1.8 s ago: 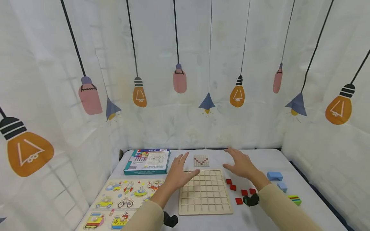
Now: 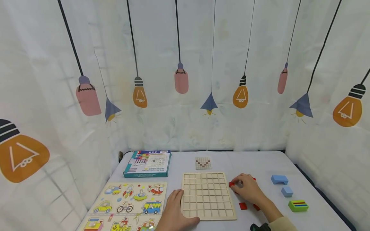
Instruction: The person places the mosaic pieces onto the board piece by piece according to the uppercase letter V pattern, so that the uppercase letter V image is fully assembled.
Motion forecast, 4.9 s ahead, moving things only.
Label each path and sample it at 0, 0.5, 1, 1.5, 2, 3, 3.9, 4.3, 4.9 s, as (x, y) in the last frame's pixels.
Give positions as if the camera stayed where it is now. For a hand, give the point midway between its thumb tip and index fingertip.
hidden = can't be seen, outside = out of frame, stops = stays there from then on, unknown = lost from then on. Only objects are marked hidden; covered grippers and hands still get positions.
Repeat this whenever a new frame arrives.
red square mosaic tile: (232, 184) (231, 186) (223, 190) (213, 197) (208, 202) (207, 205) stops
right hand: (226, 188) (225, 189) (217, 193) (206, 202) (202, 206) (201, 207) (227, 202) (236, 209) (238, 210)

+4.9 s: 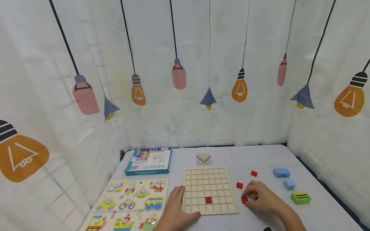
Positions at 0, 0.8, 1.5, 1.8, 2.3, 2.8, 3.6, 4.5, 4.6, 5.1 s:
red square mosaic tile: (245, 200) (235, 192) (223, 190) (218, 189) (211, 190) (205, 191) (201, 193) stops
right hand: (239, 204) (229, 196) (217, 194) (212, 193) (204, 193) (197, 195) (193, 198) (195, 196) (196, 195) (206, 189)

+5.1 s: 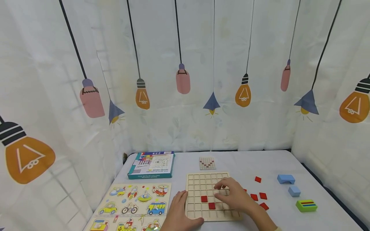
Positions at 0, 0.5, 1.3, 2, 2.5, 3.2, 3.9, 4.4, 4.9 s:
red square mosaic tile: (245, 191) (245, 191) (245, 191) (245, 191) (243, 190) (243, 190) (238, 188) (232, 188) (224, 189)
right hand: (209, 194) (219, 190) (234, 187) (237, 192) (236, 193) (236, 194) (231, 192) (225, 192) (216, 193)

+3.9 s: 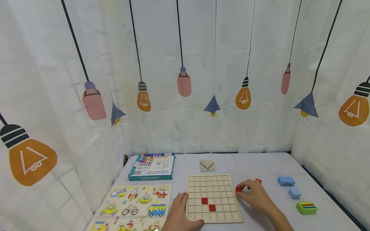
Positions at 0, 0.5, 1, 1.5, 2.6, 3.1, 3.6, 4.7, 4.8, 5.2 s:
red square mosaic tile: (239, 190) (232, 190) (224, 191) (216, 193) (200, 193) (198, 192) stops
right hand: (232, 194) (225, 193) (216, 195) (207, 197) (192, 197) (190, 197) (189, 198) (199, 197) (200, 197) (206, 197)

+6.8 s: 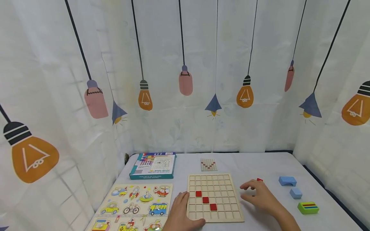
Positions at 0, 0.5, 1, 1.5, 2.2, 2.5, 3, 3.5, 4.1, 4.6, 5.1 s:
red square mosaic tile: (256, 198) (256, 198) (255, 198) (254, 197) (236, 192) (233, 190) (225, 189) (217, 190) (209, 189) (199, 186) (193, 187)
right hand: (236, 195) (245, 198) (249, 200) (247, 201) (230, 195) (226, 194) (218, 193) (209, 193) (200, 192) (191, 190) (185, 191)

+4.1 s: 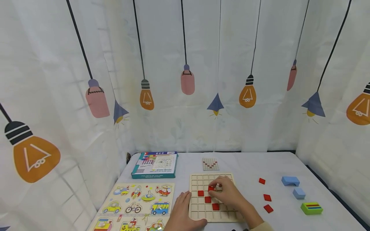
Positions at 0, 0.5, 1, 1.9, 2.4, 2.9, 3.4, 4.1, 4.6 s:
red square mosaic tile: (211, 189) (201, 186) (195, 186) stops
right hand: (202, 192) (193, 190) (187, 190) (187, 190) (195, 196) (210, 199) (226, 202) (248, 207) (258, 212)

